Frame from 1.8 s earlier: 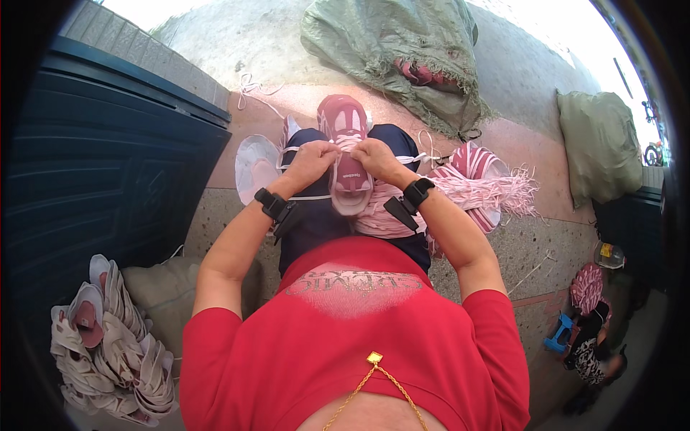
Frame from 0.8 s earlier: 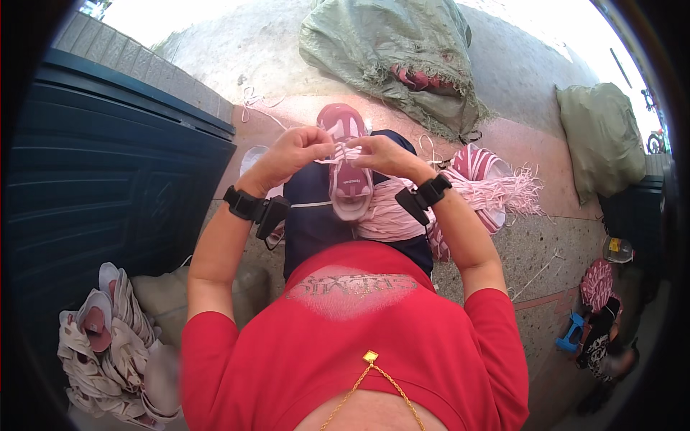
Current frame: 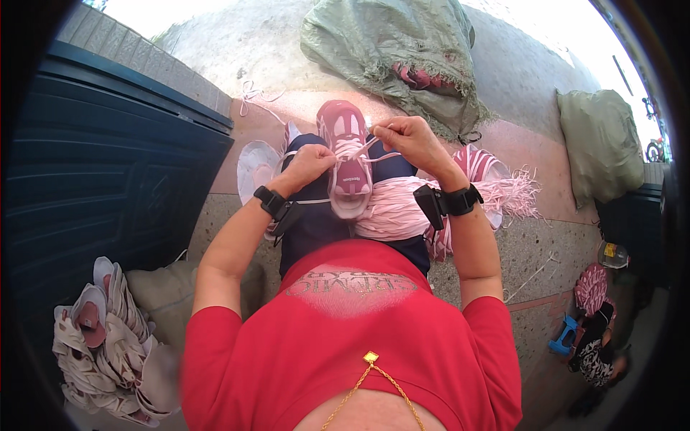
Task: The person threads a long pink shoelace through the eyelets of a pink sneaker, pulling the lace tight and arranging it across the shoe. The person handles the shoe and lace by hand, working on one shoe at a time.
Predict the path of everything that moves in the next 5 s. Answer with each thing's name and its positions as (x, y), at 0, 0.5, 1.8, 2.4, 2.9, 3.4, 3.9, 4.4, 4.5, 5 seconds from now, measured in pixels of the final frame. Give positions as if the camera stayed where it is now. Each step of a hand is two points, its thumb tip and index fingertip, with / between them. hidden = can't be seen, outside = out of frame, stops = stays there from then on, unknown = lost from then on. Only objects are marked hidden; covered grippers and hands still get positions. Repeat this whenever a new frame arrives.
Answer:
left hand: (336, 158)/(334, 162) (344, 158)/(341, 158) (348, 155)/(341, 155) (229, 122)/(233, 121) (178, 130)/(181, 125) (321, 149)/(325, 147) (354, 157)/(351, 153) (349, 156)/(354, 148) (349, 160)/(355, 151) (355, 162)/(359, 154)
right hand: (374, 132)/(370, 133) (356, 142)/(353, 141) (359, 163)/(362, 151) (468, 177)/(465, 176) (479, 158)/(483, 157) (355, 160)/(340, 141) (369, 158)/(370, 137) (369, 144)/(367, 133) (362, 146)/(358, 135) (357, 156)/(348, 152)

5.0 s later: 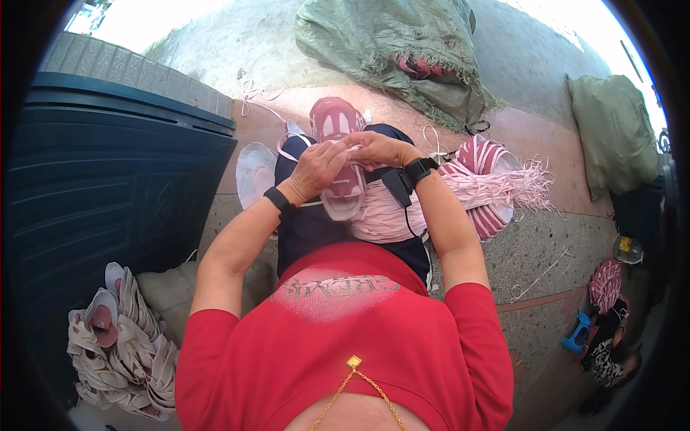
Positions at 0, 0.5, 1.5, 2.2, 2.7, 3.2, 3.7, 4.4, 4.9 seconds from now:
long pink shoelace: (345, 147) (335, 152) (340, 151) (340, 150) (339, 149) (340, 150) (359, 157) (338, 176) (338, 151)
left hand: (343, 162)/(346, 154) (188, 88)/(192, 71) (316, 173)/(318, 170) (317, 162)/(316, 163) (326, 169)/(320, 166) (322, 173)/(318, 170) (367, 149)/(369, 125) (366, 144)/(365, 136) (318, 160)/(319, 159)
right hand: (346, 156)/(338, 152) (356, 154)/(350, 143) (375, 173)/(373, 176) (370, 158)/(369, 157) (360, 165)/(370, 163) (364, 165)/(364, 160) (360, 167)/(362, 165) (652, 147)/(639, 148) (338, 175)/(341, 177)

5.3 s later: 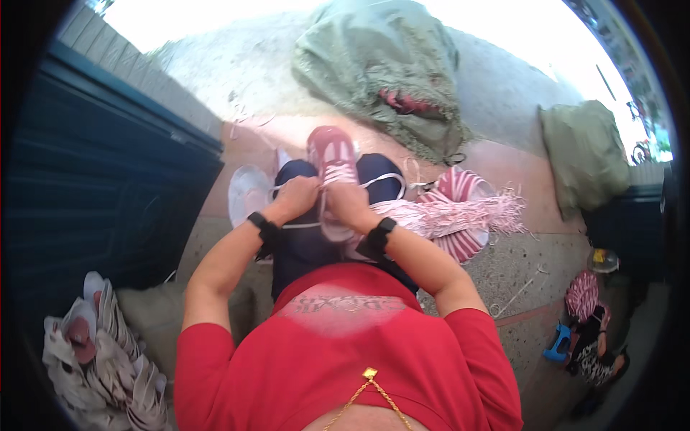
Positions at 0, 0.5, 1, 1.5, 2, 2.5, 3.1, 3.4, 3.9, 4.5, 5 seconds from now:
pink sneaker upper: (336, 178) (332, 163) (339, 185) stops
long pink shoelace: (339, 175) (336, 180) (350, 179) (380, 183) (342, 179) stops
left hand: (319, 186)/(315, 189) (304, 182)/(304, 182) (289, 168)/(289, 164) (335, 153)/(340, 159) (252, 157)/(254, 162) (316, 201)/(317, 198) (317, 195)/(314, 197) (317, 195)/(312, 197) (326, 196)/(317, 195) (344, 190)/(337, 188) (357, 158)/(354, 142)
right hand: (329, 199)/(331, 198) (307, 193)/(308, 193) (403, 130)/(409, 151) (523, 64)/(520, 79) (426, 179)/(422, 178) (371, 197)/(371, 194) (362, 195)/(361, 191) (363, 193)/(365, 192) (357, 196)/(365, 196) (363, 195)/(361, 192) (361, 200)/(355, 193)

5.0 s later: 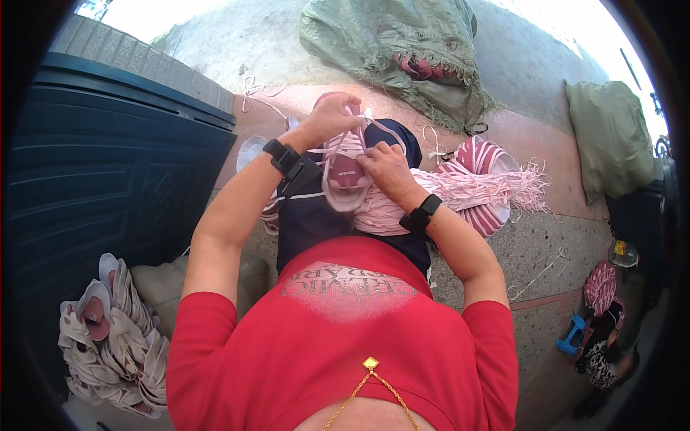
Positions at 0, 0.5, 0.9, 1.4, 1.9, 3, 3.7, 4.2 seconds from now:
left hand: (362, 122)/(361, 106) (348, 129)/(351, 121) (318, 149)/(325, 134) (316, 144)/(318, 134) (315, 138)/(317, 130) (312, 101)/(321, 118) (308, 158)/(310, 158) (316, 169)/(317, 173)
right hand: (369, 168)/(362, 160) (550, 115)/(534, 95) (353, 180)/(357, 181) (334, 167)/(339, 167) (340, 170)/(346, 173) (427, 100)/(415, 99) (381, 161)/(382, 162) (373, 166)/(370, 164)

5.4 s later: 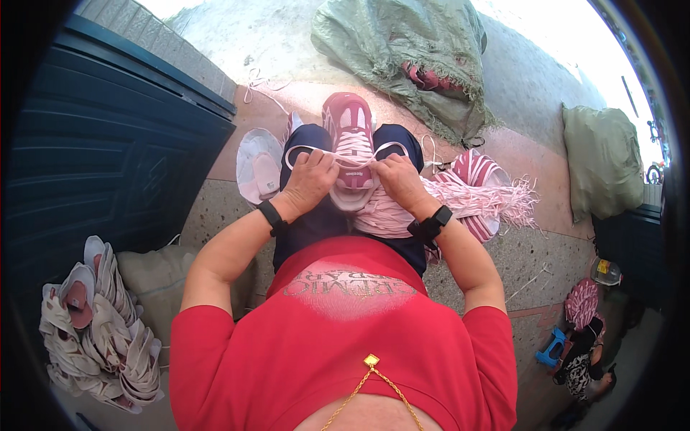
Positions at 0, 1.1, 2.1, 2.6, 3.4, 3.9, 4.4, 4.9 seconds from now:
pink sneaker upper: (351, 152) (357, 138) (357, 138) (357, 138) (343, 117) hidden hidden hidden
stack of nested pink sneaker uppers: (260, 165) (271, 140) (259, 119) (311, 127) (374, 154) (345, 156) (341, 135) (335, 136)
left hand: (330, 175)/(336, 167) (299, 106)/(297, 105) (214, 128)/(206, 137) (280, 161)/(283, 165) (344, 192)/(352, 159) (329, 206)/(330, 188) (325, 184)/(325, 153) (312, 186)/(315, 161)
right hand: (380, 173)/(374, 167) (410, 144)/(410, 139) (260, 167)/(263, 148) (310, 158)/(302, 156) (409, 125)/(399, 118) (366, 181)/(347, 186) (370, 161)/(363, 155) (361, 153)/(354, 156)

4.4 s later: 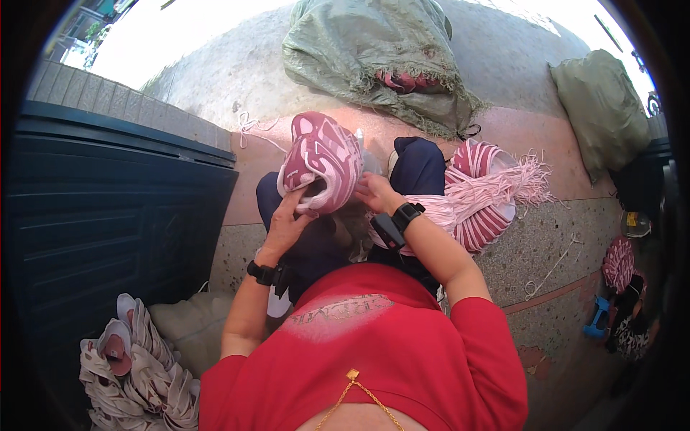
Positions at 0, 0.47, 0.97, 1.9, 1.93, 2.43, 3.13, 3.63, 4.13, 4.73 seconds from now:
stack of nested pink sneaker uppers: (321, 164) (317, 166) (302, 157) (167, 157) (160, 166) (188, 177) (147, 231) (181, 198) (74, 198) (97, 217)
left hand: (315, 215)/(308, 185) (304, 218)/(303, 195) (278, 196)/(278, 180) (182, 207)/(179, 191) (175, 212)/(170, 196) (204, 214)/(200, 201) (196, 260)/(186, 253) (216, 241)/(209, 229) (95, 220)/(84, 199) (129, 232)/(122, 220)
right hand: (360, 180)/(353, 175) (351, 173)/(345, 178) (341, 147)/(334, 157) (186, 111)/(185, 113) (168, 116)/(167, 119) (192, 138)/(198, 140) (118, 221)/(128, 202) (204, 160)/(171, 173) unknown

